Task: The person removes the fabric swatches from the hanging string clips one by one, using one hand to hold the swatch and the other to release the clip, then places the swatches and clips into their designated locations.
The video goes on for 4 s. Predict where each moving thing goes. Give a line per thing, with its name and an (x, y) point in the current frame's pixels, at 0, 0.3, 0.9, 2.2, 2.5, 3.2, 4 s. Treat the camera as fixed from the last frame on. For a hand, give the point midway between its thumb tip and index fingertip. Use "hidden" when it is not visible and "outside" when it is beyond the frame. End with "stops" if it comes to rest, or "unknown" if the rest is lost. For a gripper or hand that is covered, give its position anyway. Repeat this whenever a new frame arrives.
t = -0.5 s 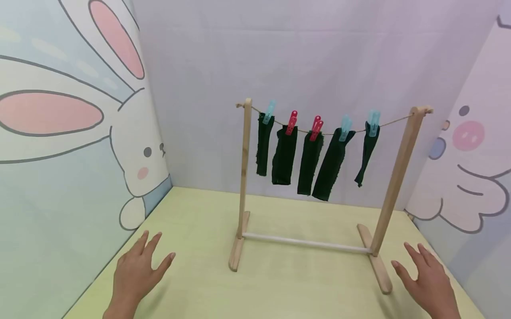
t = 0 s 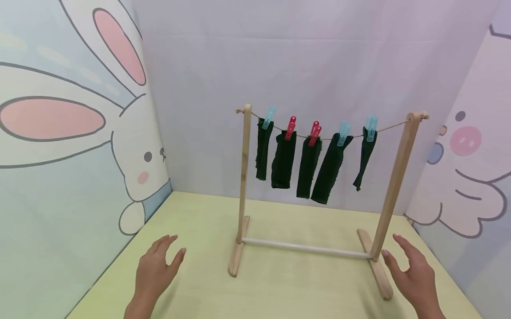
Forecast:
left hand: (177, 248) (186, 239) (217, 224) (258, 192) (263, 189) (261, 177) (261, 182)
right hand: (395, 248) (392, 242) (375, 223) (336, 160) (332, 146) (311, 105) (276, 102)

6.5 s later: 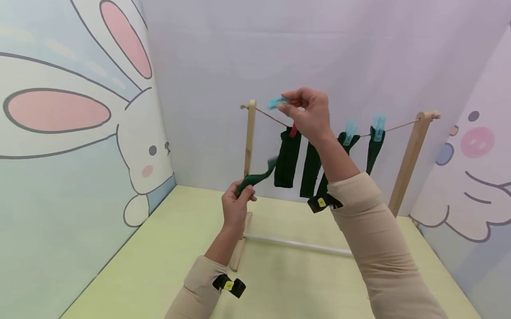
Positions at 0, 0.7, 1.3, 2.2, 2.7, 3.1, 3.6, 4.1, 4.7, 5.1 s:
dark green fabric swatch: (260, 177) (232, 200) (227, 211) (219, 215) (208, 213) (196, 214) (187, 218) (176, 209) (173, 226) (175, 237)
light blue clothespin: (279, 103) (300, 115) (305, 153) (323, 191) (330, 212) (336, 226) (344, 247) (349, 260) (346, 262) (348, 264)
left hand: (252, 186) (227, 202) (218, 212) (208, 215) (196, 214) (182, 216) (170, 214) (162, 205) (150, 229) (147, 246)
right hand: (282, 99) (304, 119) (313, 153) (332, 199) (339, 221) (345, 235) (353, 257) (359, 272) stops

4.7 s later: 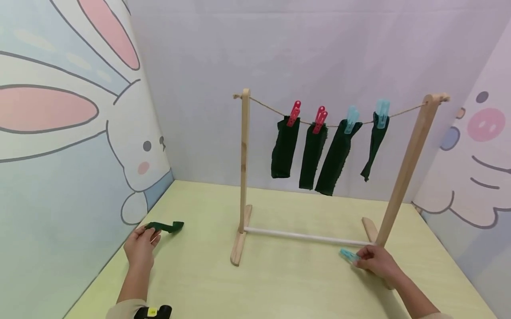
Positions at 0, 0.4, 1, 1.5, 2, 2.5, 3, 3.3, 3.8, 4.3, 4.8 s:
dark green fabric swatch: (167, 228) (170, 239) (165, 247) (161, 250) stops
left hand: (148, 228) (145, 245) (147, 265) (139, 262) (165, 251) (200, 239) (221, 226) (234, 222) (245, 212) (258, 200) (267, 185)
right hand: (360, 265) (361, 265) (363, 263) (365, 254) (371, 233) (369, 213) (361, 200) (356, 193) (349, 177) (341, 159) (333, 134)

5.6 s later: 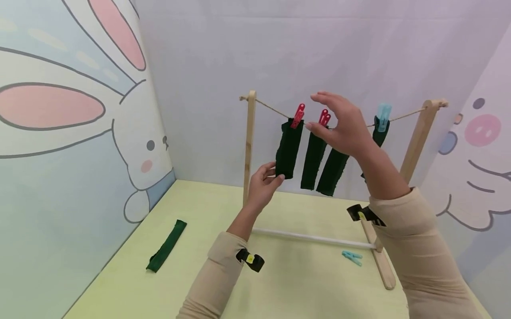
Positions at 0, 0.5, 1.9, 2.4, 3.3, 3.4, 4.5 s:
dark green fabric swatch: (288, 150) (288, 154) (284, 163) (274, 198) (251, 215) (249, 217) (226, 226)
red clothespin: (298, 115) (298, 115) (309, 110) (320, 124) (338, 183) (340, 191) (342, 223)
left hand: (282, 170) (281, 179) (280, 184) (269, 198) (245, 217) (244, 217) (220, 227)
right hand: (312, 109) (304, 104) (320, 103) (333, 118) (349, 180) (352, 186) (353, 228)

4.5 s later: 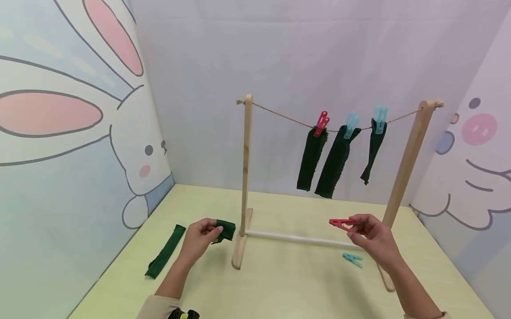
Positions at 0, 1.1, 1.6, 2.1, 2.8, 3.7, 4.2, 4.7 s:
dark green fabric swatch: (225, 229) (202, 221) (200, 235) (199, 242) (195, 248) (187, 257) stops
red clothespin: (342, 224) (347, 250) (347, 260) (354, 270) (363, 275) stops
left hand: (219, 231) (194, 221) (187, 239) (178, 257) (170, 270) (154, 278) (174, 264) (188, 249)
right hand: (352, 230) (357, 254) (357, 268) (365, 279) (377, 284) (384, 276) (391, 255) (393, 237)

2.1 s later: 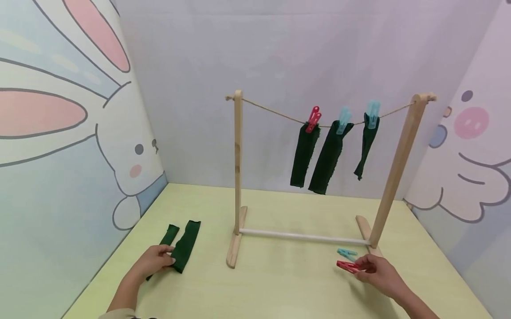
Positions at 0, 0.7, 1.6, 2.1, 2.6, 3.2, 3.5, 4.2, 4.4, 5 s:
dark green fabric swatch: (186, 245) (181, 253) (171, 263) stops
red clothespin: (348, 267) (357, 272) stops
left hand: (171, 258) (163, 272) (146, 280) (166, 266) (180, 251) (199, 233) (214, 225) (238, 212) (246, 210) (264, 202)
right hand: (359, 275) (371, 279) (378, 272) (385, 251) (387, 233) (385, 208) (380, 194) (370, 168) (365, 161) (354, 134)

